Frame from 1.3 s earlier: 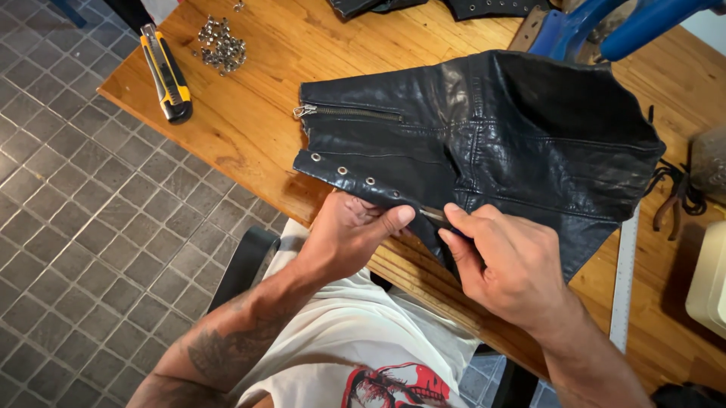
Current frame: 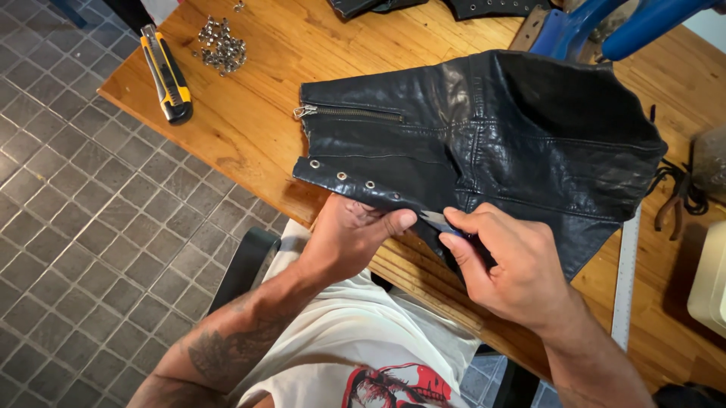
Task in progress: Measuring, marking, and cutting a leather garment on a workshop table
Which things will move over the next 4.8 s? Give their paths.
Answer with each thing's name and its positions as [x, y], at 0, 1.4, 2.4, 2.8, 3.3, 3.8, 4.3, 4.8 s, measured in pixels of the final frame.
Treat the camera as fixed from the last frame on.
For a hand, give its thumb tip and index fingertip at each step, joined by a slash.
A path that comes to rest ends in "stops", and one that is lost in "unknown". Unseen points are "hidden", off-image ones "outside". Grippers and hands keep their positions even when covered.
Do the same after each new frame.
black leather garment: [482, 155] [477, 187] stops
purple-handled thread snips: [445, 226] [440, 290] [428, 278] [431, 277] [432, 275] [425, 268] [433, 264] [440, 262]
left hand: [419, 214]/[416, 213] [410, 257]/[403, 273] [408, 260]/[406, 268] [410, 258]/[407, 269] [405, 256]/[398, 261] [404, 256]/[406, 247] [402, 242]/[396, 256] [400, 247]/[399, 254]
right hand: [447, 233]/[446, 219] [432, 295]/[442, 281] [420, 283]/[432, 274] [425, 280]/[435, 272] [428, 285]/[439, 273] [421, 276]/[433, 259] [432, 272]/[438, 259] [437, 268]/[440, 254]

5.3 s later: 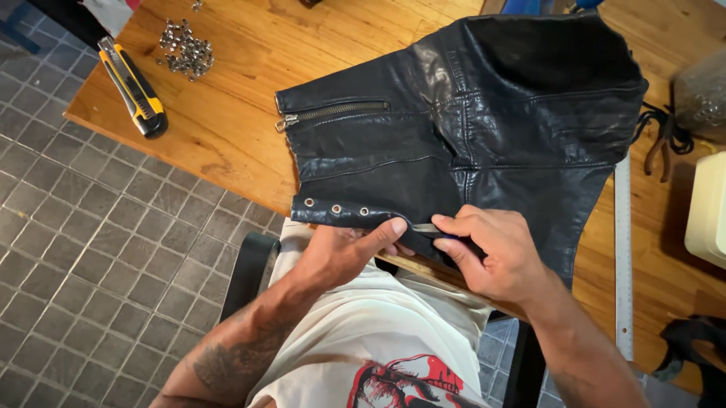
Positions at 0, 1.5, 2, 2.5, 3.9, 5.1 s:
purple-handled thread snips: [437, 230] [430, 225] [448, 207] [293, 79] [472, 218] [434, 276]
left hand: [406, 228]/[406, 237] [402, 224]/[403, 236] [402, 225]/[398, 233] [402, 232]/[393, 207] [401, 230]/[398, 231] [399, 228]/[388, 230]
right hand: [437, 237]/[436, 225] [432, 229]/[431, 224] [441, 212]/[441, 187] [276, 87]/[274, 70] [418, 219]/[423, 214] [402, 238]/[399, 238]

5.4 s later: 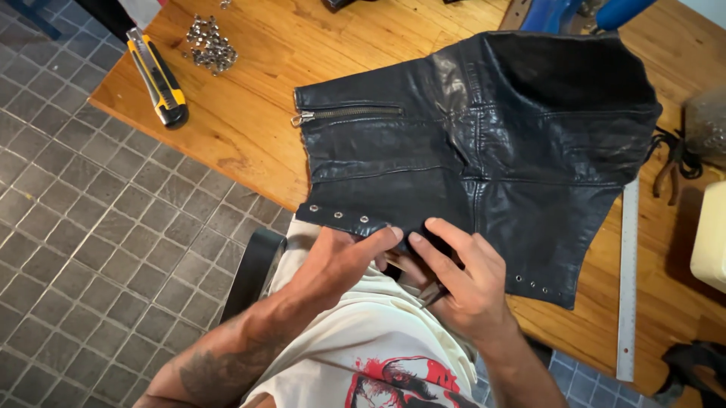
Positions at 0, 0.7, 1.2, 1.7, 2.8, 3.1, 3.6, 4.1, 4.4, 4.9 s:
purple-handled thread snips: [432, 295] [433, 289] [421, 300] [444, 298] [461, 239] [467, 235] [464, 232] [467, 237] [466, 241] [437, 289]
left hand: [396, 231]/[391, 245] [400, 235]/[389, 231] [397, 247]/[389, 261] [401, 247]/[399, 258] [413, 286]/[407, 293] [422, 243]/[419, 210] [418, 231]/[421, 215] [414, 237]/[416, 223] [419, 235]/[420, 221] [404, 242]/[420, 241]
right hand: [410, 258]/[415, 238] [413, 258]/[412, 242] [413, 254]/[412, 257] [420, 258]/[417, 253] [427, 232]/[425, 229] [429, 231]/[430, 233] [426, 225]/[427, 216] [426, 232]/[431, 226] [426, 232]/[432, 225] [431, 260]/[428, 249]

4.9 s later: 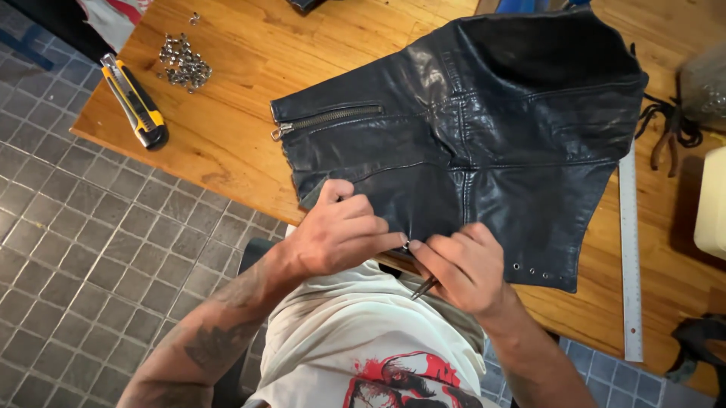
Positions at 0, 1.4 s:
purple-handled thread snips: [425, 287] [452, 222]
left hand: [387, 243]/[405, 240] [399, 227]/[403, 221]
right hand: [417, 258]/[414, 247] [418, 228]/[419, 228]

